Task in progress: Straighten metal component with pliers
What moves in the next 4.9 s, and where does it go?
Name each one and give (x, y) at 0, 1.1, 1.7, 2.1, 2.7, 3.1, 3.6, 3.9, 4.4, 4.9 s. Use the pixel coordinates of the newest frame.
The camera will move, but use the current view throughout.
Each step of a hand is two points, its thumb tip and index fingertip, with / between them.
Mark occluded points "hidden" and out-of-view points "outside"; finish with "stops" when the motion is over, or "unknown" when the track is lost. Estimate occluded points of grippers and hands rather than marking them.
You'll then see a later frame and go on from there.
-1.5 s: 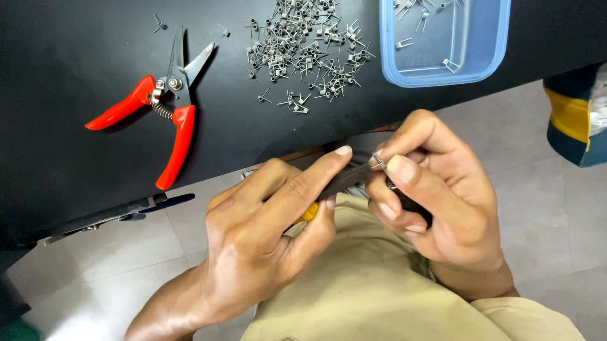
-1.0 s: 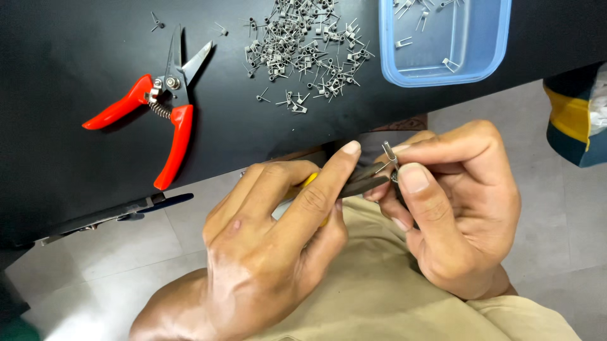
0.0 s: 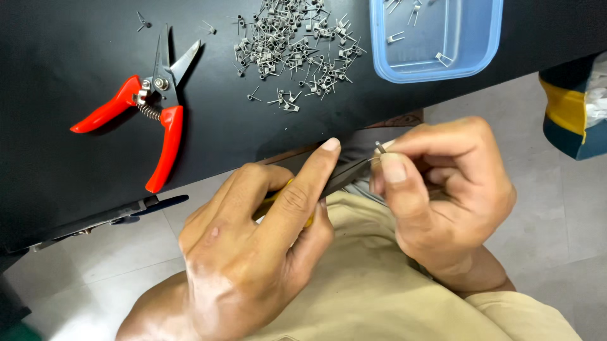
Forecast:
yellow-handled pliers: (309, 195) (244, 149) (295, 174) (304, 191) (306, 204) (303, 194) (313, 196) (312, 206) (308, 197) (192, 156)
black-handled thin metal rod tool: (395, 176) (333, 158) (399, 161) (405, 176) (400, 195) (386, 180) (388, 186) (401, 193) (412, 186) (428, 133)
small wire coil: (251, 97) (302, 138) (353, 128) (360, 140) (374, 167) (374, 150) (375, 159) (383, 167) (379, 155) (427, 98)
left hand: (297, 180)/(327, 146) (286, 142)/(284, 139) (299, 166)/(307, 120) (308, 179)/(324, 138) (315, 194)/(332, 162) (300, 183)/(320, 152) (305, 181)/(339, 153) (295, 190)/(335, 167) (298, 178)/(328, 151) (217, 134)/(199, 105)
right hand: (392, 151)/(400, 151) (319, 141)/(321, 145) (354, 131)/(364, 119) (372, 152)/(382, 131) (391, 162)/(381, 168) (399, 164)/(383, 147) (390, 165)/(390, 158) (392, 153)/(380, 170) (385, 157)/(398, 152) (437, 98)/(437, 111)

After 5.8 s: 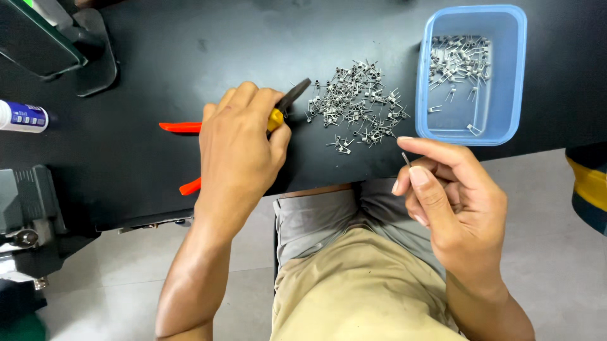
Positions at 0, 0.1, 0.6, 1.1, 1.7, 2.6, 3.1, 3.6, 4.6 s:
yellow-handled pliers: (278, 114) (274, 101) (272, 146) (304, 193) (310, 234) (354, 222) (352, 229) (355, 218) (362, 215)
black-handled thin metal rod tool: (417, 183) (418, 184) (413, 187) (377, 211) (401, 235) (439, 216) (434, 231) (426, 217) (436, 221)
small wire coil: hidden hidden hidden (339, 170) (366, 215) (409, 186) (414, 203) (423, 188) (430, 193)
left hand: (275, 126)/(279, 109) (272, 116)/(281, 88) (264, 153)/(285, 128) (327, 176)/(327, 168) (360, 223)/(354, 217) (363, 219)/(379, 185) (360, 223)/(381, 197) (353, 213)/(376, 190) (354, 202)/(386, 185)
right hand: (418, 171)/(405, 143) (417, 170)/(406, 146) (411, 175)/(399, 150) (364, 183)/(339, 162) (398, 228)/(367, 205) (416, 196)/(426, 183) (428, 202)/(420, 207) (435, 201)/(431, 190) (438, 191)/(433, 196)

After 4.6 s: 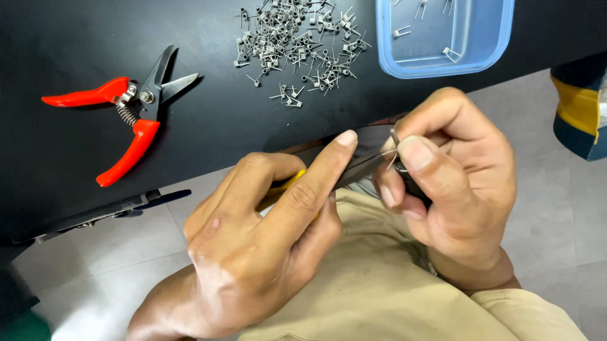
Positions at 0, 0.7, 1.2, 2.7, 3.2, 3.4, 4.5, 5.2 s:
yellow-handled pliers: (317, 186) (226, 127) (240, 146) (313, 195) (315, 191) (324, 187) (320, 190) (99, 143)
black-handled thin metal rod tool: (410, 180) (449, 119) (345, 163) (417, 192) (405, 177) (405, 183) (414, 173) (464, 192)
small wire coil: (397, 149) (448, 68) hidden hidden hidden hidden hidden hidden
small wire coil: hidden hidden (290, 117) (389, 160) (396, 145) (394, 152) (401, 146) (472, 157)
left hand: (307, 168)/(342, 142) (234, 109)/(237, 84) (281, 116)/(272, 113) (321, 181)/(341, 148) (314, 180)/(341, 147) (319, 174)/(351, 141) (314, 172)/(341, 137) (169, 126)/(94, 64)
right hand: (410, 142)/(405, 147) (463, 80)/(459, 71) (328, 134)/(296, 110) (406, 156)/(393, 161) (419, 160)/(417, 142) (415, 164)/(414, 150) (411, 141)/(419, 138) (494, 162)/(486, 162)

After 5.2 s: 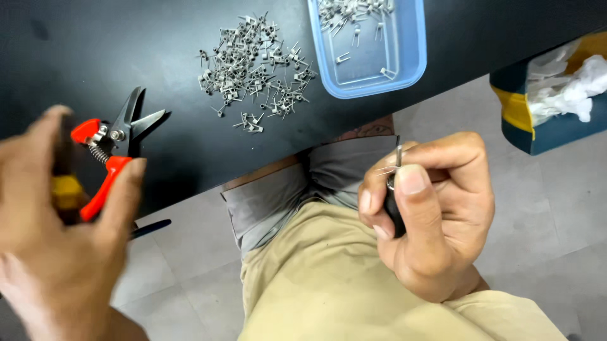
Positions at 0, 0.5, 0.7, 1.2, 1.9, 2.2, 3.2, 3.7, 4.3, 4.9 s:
yellow-handled pliers: (64, 185) (76, 247) (232, 263) (354, 245) (345, 238) (342, 240) (209, 138) (181, 205) (236, 200) (240, 216)
red-handled snips: (112, 140) (58, 232) (213, 236) (392, 211) (386, 207) (383, 208) (121, 138) stops
black-handled thin metal rod tool: (394, 200) (429, 192) (424, 199) (433, 194) hidden hidden (322, 170) (292, 204) (337, 173) (419, 152)
small wire coil: (396, 169) (455, 166) hidden hidden hidden hidden hidden hidden hidden hidden
small wire coil: hidden hidden hidden hidden hidden hidden hidden (246, 181) (294, 148) (393, 104)
left hand: (135, 162)/(57, 113) (51, 233)/(98, 196) (159, 277)/(266, 211) (418, 256)/(392, 175) (406, 244)/(382, 170) (406, 247)/(380, 175) (202, 131)/(203, 124) (223, 190)/(234, 182) (253, 193)/(249, 151) (247, 205)/(255, 169)
right hand: (411, 172)/(410, 172) (480, 168)/(454, 173) (460, 170)/(454, 177) (465, 182)/(459, 184) (445, 177)/(440, 175) (440, 185)/(439, 184) (305, 160)/(294, 134) (271, 184)/(273, 180) (298, 151)/(305, 140) (397, 113)/(407, 98)

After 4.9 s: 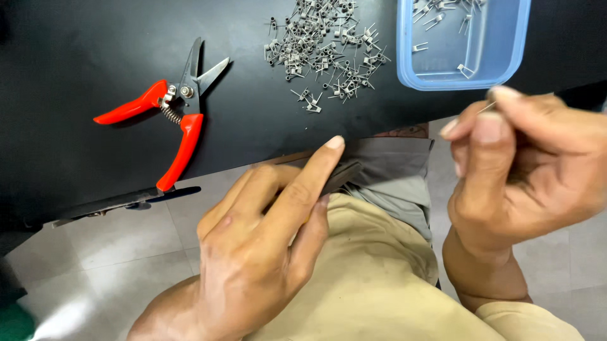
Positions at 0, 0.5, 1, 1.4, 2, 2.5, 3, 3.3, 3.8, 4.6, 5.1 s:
yellow-handled pliers: (305, 193) (336, 192) (340, 203) (334, 198) (343, 198) (337, 197) (324, 198) (276, 141) (276, 130) (266, 127) (257, 162)
black-handled thin metal rod tool: (512, 156) (442, 190) (415, 197) (418, 192) (418, 199) (423, 199) (426, 196) (463, 144) (411, 144) (379, 153) (347, 171)
small wire coil: (493, 100) (403, 153) (407, 167) (406, 157) (411, 169) (408, 172) (412, 171) (464, 89) hidden hidden hidden
left hand: (311, 184)/(333, 147) (339, 182)/(366, 141) (342, 194)/(365, 155) (348, 185)/(360, 146) (344, 181)/(377, 151) (330, 181)/(367, 154) (318, 181)/(356, 154) (285, 127)/(301, 102) (291, 123)/(286, 107) (287, 115)/(273, 111) (300, 138)/(292, 132)
right hand: (499, 111)/(509, 97) (415, 165)/(426, 151) (425, 171)/(423, 161) (421, 172)/(412, 154) (427, 176)/(425, 166) (419, 162)/(408, 172) (429, 166)/(430, 167) (476, 104)/(469, 92) (408, 126)/(394, 93) (373, 136)/(356, 117) (334, 152)/(327, 148)

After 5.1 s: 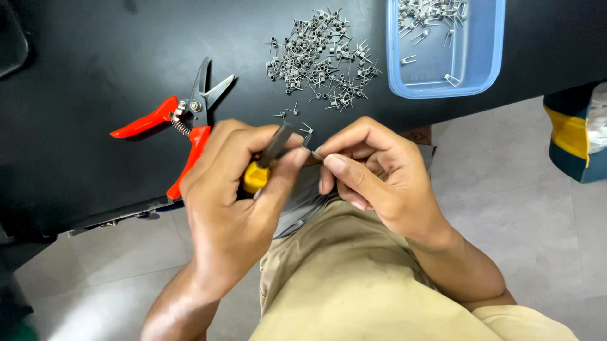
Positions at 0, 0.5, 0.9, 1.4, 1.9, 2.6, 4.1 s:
yellow-handled pliers: (259, 171) (281, 191) (313, 184) (324, 201) (322, 209) (335, 199) (264, 137)
black-handled thin metal rod tool: (343, 178) (369, 198) (405, 178) (413, 187) (409, 206) (404, 196) (446, 139)
small wire coil: (307, 147) (336, 176) (361, 151) (376, 155) (383, 179) (398, 170) hidden
left hand: (298, 148)/(290, 143) (329, 178)/(324, 170) (320, 186)/(334, 143) (328, 196)/(340, 157) (324, 200)/(347, 171) (331, 188)/(361, 159) (272, 128)/(277, 108)
right hand: (330, 161)/(324, 157) (351, 180)/(338, 158) (366, 156)/(377, 144) (389, 162)/(394, 152) (401, 177)/(393, 180) (414, 174)/(409, 168) (456, 102)/(467, 50)

